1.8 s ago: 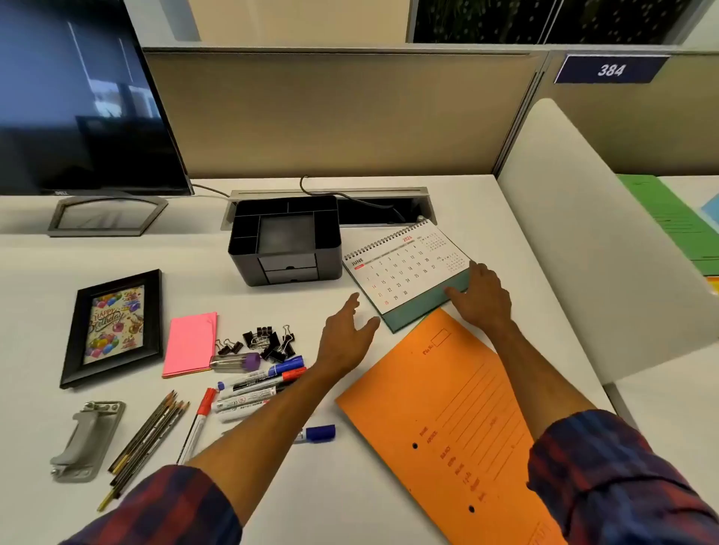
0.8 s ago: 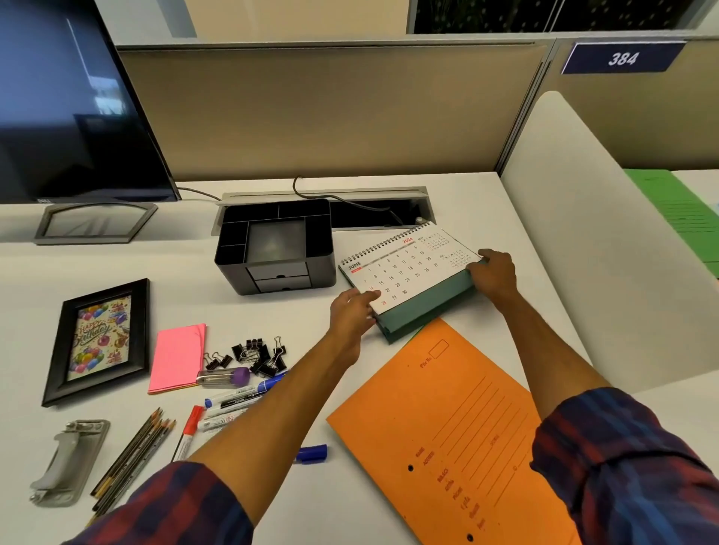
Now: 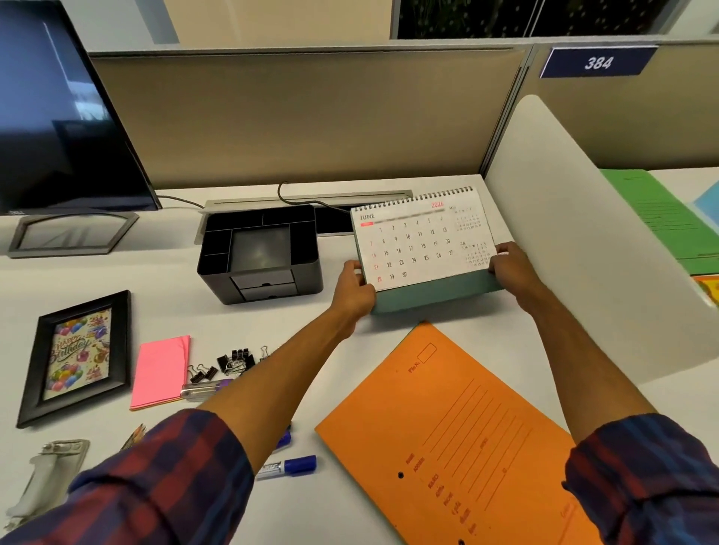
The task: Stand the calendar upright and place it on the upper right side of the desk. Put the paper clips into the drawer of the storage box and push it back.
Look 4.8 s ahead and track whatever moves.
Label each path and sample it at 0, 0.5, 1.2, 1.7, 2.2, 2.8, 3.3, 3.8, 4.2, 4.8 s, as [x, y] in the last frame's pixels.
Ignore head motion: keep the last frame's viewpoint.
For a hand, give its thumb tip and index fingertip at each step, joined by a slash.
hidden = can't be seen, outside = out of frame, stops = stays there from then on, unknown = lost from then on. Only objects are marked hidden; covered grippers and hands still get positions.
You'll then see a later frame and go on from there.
spiral-bound desk calendar: [427, 247] [446, 236] [460, 242] [464, 230] [473, 223] stops
left hand: [377, 289]/[366, 268] [389, 276]/[380, 249] [395, 280]/[396, 243] [404, 263]/[402, 228] [411, 256]/[411, 224] [411, 242]/[402, 222] [378, 276]/[378, 246] [342, 321]/[344, 290] [291, 350]/[291, 317] [225, 384]/[218, 357]
right hand: [496, 262]/[492, 251] [508, 265]/[501, 251] [510, 271]/[502, 254] [508, 270]/[503, 249] [515, 273]/[508, 254] [521, 264]/[530, 248] [501, 276]/[525, 262] [465, 308]/[484, 286] [410, 348]/[415, 320] [335, 384]/[337, 356]

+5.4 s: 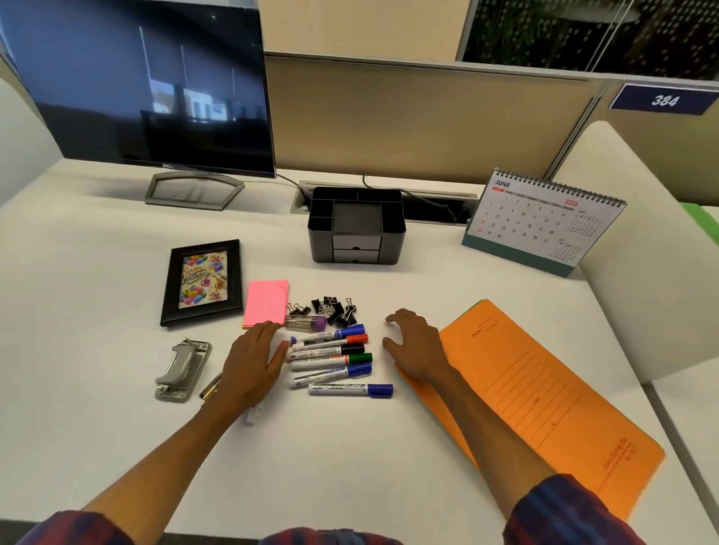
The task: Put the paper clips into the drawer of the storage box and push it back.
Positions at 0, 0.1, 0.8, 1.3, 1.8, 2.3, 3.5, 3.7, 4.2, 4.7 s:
translucent plastic drawer: [356, 242] [356, 242] [356, 242] [356, 242] [356, 242] [356, 246] [385, 276] [386, 275] [383, 275] [379, 272]
left hand: [284, 343]/[275, 329] [275, 346]/[273, 336] [276, 363]/[281, 342] stops
right hand: [386, 339]/[387, 318] [383, 336]/[384, 316] [364, 297]/[369, 284] [351, 267]/[355, 260] [341, 255]/[348, 252] [351, 247]/[348, 260] [383, 287]/[405, 298] [387, 285]/[413, 295] [379, 296]/[384, 301] [333, 307]/[338, 295]

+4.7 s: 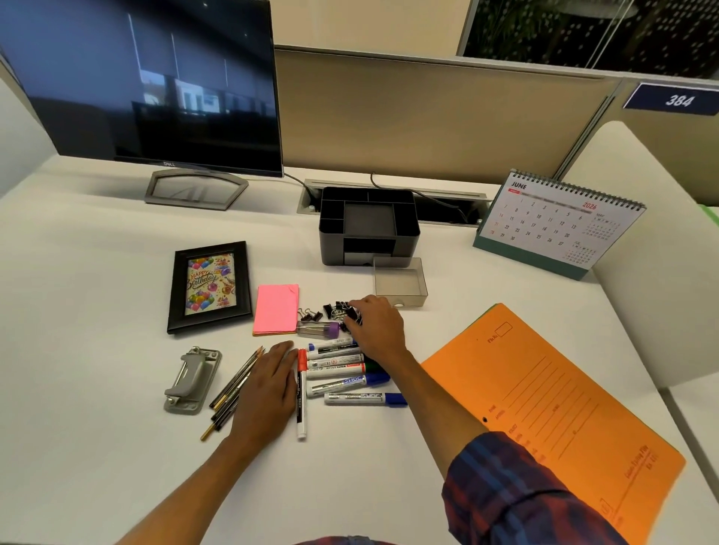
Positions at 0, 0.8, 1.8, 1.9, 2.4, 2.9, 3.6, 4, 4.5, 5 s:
black binder clip: [351, 312] [366, 292] [406, 289] stops
black binder clip: [345, 322] [345, 322] [344, 320] [345, 321] [362, 299] [402, 290] [393, 291] stops
black binder clip: [364, 314] [364, 314] [364, 314] [364, 314] [364, 314] [364, 314] [363, 313] [362, 312] [363, 309] [392, 282]
right hand: [346, 313]/[351, 300] [361, 295]/[366, 286] [339, 323]/[343, 307] [338, 324]/[341, 309] [357, 305]/[363, 294] [391, 287]/[400, 279] [355, 307]/[366, 310] [361, 309]/[365, 313] [362, 317]/[357, 308] [383, 281]/[384, 275]

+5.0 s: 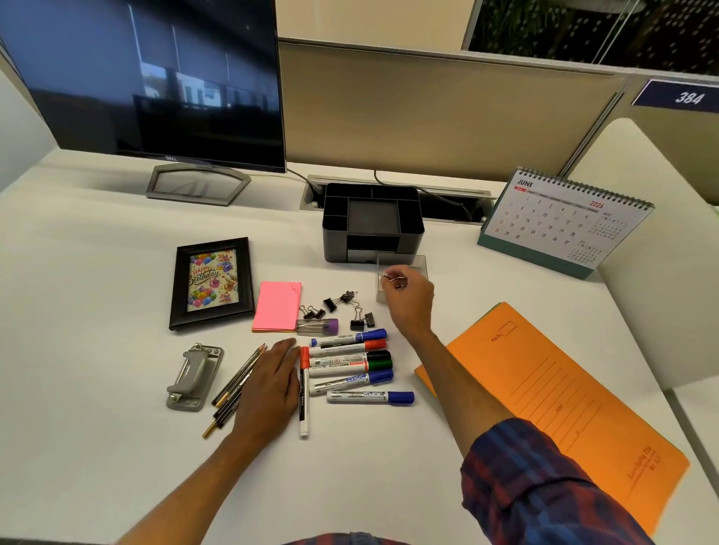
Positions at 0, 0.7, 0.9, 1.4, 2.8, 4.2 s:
right hand: [387, 279]/[388, 272] [368, 320]/[367, 303] [368, 328]/[366, 309] [372, 321]/[374, 304] [344, 319]/[354, 310] [341, 295]/[344, 290]

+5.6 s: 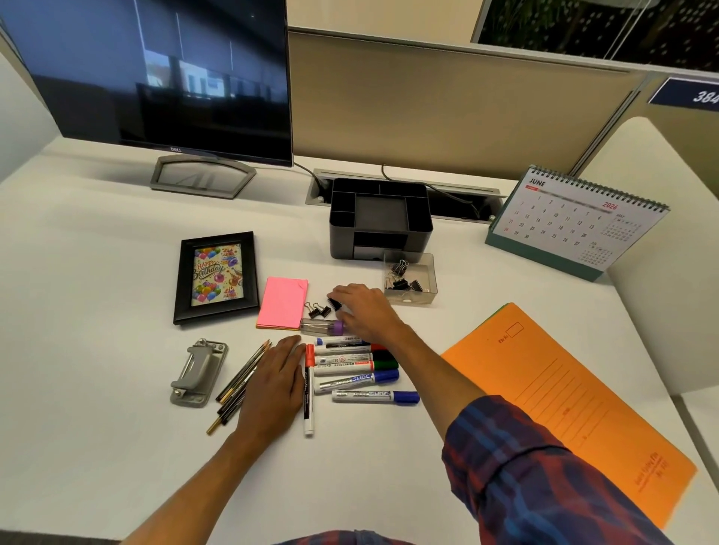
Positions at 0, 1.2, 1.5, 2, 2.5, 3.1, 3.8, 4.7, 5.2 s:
black binder clip: [326, 311] [326, 311] [326, 311] [327, 309] [372, 284] hidden hidden hidden hidden
left hand: [302, 367]/[302, 346] [303, 373]/[302, 350] [305, 374]/[302, 348] [308, 376]/[300, 347] [310, 380]/[303, 352] [311, 378]/[303, 350] [311, 379]/[305, 347] [312, 379]/[304, 348] [305, 366]/[300, 343]
right hand: [339, 311]/[330, 291] [370, 285]/[375, 267] [327, 302]/[333, 290] [322, 310]/[328, 303] [367, 284]/[373, 281] [372, 282]/[377, 273] [312, 311]/[321, 308] [411, 275]/[420, 268] [420, 294]/[427, 290]

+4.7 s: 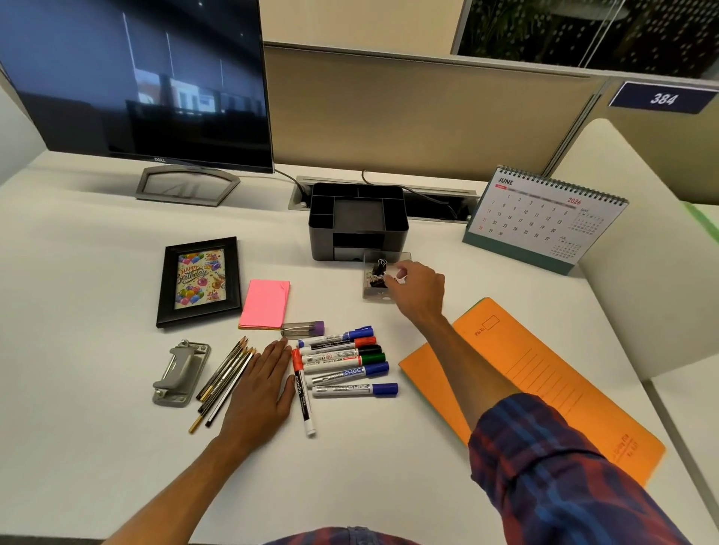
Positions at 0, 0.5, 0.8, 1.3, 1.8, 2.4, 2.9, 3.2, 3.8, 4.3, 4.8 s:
translucent plastic drawer: [384, 276] [391, 277] [389, 277] [383, 274] [368, 262] [362, 251] [360, 243] [359, 242] [359, 235] stops
left hand: [292, 375]/[285, 347] [285, 363]/[282, 341] [307, 341]/[301, 320] [363, 305]/[349, 275] [360, 293]/[340, 262] [357, 279]/[336, 248] [341, 248]/[321, 216] [338, 236]/[327, 228] [335, 228]/[326, 224] [323, 243]/[308, 217] [297, 320]/[285, 291]
right hand: [388, 273]/[397, 266] [397, 290]/[405, 287] [401, 292]/[404, 294] [395, 287]/[397, 288] [382, 279]/[385, 277] [378, 261]/[380, 258] [375, 248]/[396, 222] [379, 235]/[391, 229] [380, 229]/[391, 229] [377, 255]/[384, 250] [366, 315]/[359, 314]

